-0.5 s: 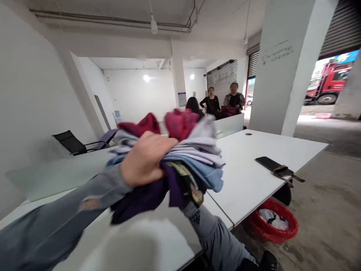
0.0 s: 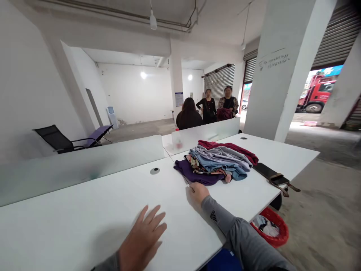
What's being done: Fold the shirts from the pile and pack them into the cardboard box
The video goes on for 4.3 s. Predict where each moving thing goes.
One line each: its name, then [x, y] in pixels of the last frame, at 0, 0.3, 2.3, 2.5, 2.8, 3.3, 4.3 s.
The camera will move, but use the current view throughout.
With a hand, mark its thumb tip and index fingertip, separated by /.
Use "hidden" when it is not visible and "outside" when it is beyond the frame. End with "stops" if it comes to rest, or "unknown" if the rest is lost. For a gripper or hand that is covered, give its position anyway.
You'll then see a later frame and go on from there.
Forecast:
red plaid shirt: [228, 149] [228, 149] [114, 250] [111, 262] outside outside outside
left hand: [159, 232]/[169, 223] [193, 250]/[190, 230] outside unknown
right hand: [191, 185]/[191, 184] [207, 175]/[204, 170] outside outside/[123, 269] [173, 221]/[178, 210] [158, 216]/[161, 214] [138, 216]/[128, 208]

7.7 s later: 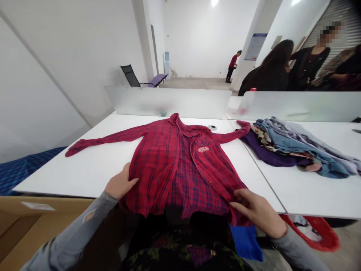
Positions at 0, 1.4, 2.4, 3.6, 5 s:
red plaid shirt: [180, 167] [176, 154] [178, 163] [179, 164] [178, 168]
left hand: [137, 176]/[132, 163] [169, 149]/[171, 151] [163, 159]/[161, 163] [154, 199]/[156, 201] [117, 200]/[111, 199]

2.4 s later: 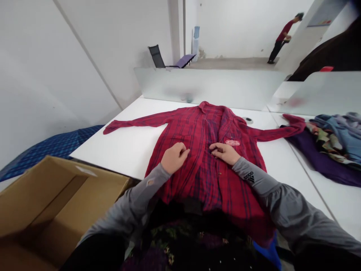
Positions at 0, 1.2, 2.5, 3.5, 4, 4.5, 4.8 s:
left hand: [188, 152]/[185, 156] [176, 190]/[178, 193] [143, 184]/[138, 180] [205, 129]/[202, 123] [208, 130]/[207, 121] [210, 133]/[210, 126] [208, 132]/[208, 126]
right hand: [211, 152]/[209, 149] [212, 152]/[212, 150] [206, 164]/[201, 161] [225, 118]/[227, 117] [227, 115]/[229, 112] [225, 115]/[224, 115] [220, 178]/[224, 179]

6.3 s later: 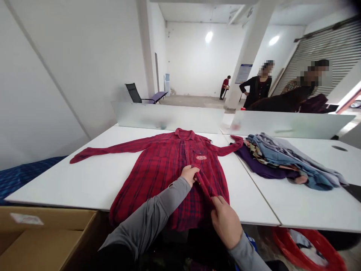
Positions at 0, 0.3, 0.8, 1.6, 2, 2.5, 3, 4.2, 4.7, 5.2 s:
red plaid shirt: [178, 177] [179, 176] [180, 178] [181, 176] [180, 177] [186, 171] [184, 167] [182, 175] stops
left hand: [203, 169]/[199, 169] [204, 173]/[201, 171] [191, 181]/[187, 173] [192, 168]/[187, 156] [190, 162]/[190, 152] [190, 139]/[190, 140] [180, 140]/[181, 136] [186, 144]/[185, 140] [185, 170]/[182, 160] [176, 221]/[183, 208]
right hand: [217, 208]/[209, 202] [220, 224]/[210, 213] [197, 245]/[200, 245] unknown

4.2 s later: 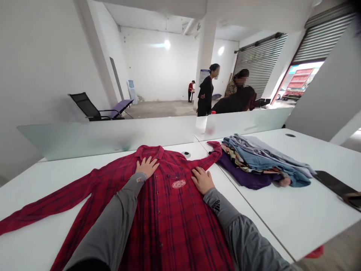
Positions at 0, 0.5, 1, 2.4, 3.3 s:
red plaid shirt: [155, 207] [155, 207] [155, 207] [153, 215] [150, 221]
left hand: [157, 165]/[155, 159] [159, 213]/[153, 196] outside outside outside
right hand: [192, 176]/[191, 170] [191, 174]/[190, 169] [203, 212]/[199, 202] outside outside

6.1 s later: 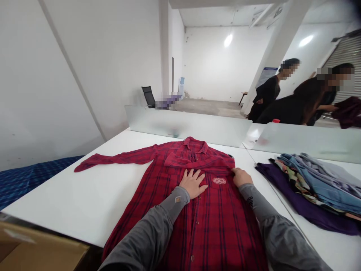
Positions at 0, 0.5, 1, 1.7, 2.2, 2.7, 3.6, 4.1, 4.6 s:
red plaid shirt: [192, 205] [191, 202] [190, 201] [191, 195] [190, 193] [191, 194] [191, 197] stops
left hand: [208, 186]/[205, 175] [180, 167]/[183, 165] [171, 152]/[169, 152] [166, 158]/[169, 157] [134, 153]/[126, 158] [139, 142]/[135, 138] unknown
right hand: [235, 174]/[230, 171] [224, 172]/[223, 168] [222, 171]/[220, 169] [225, 168]/[222, 162] [214, 173]/[211, 166] [214, 174]/[211, 167] [212, 180]/[211, 171] [219, 170]/[220, 170] [224, 170]/[225, 161]

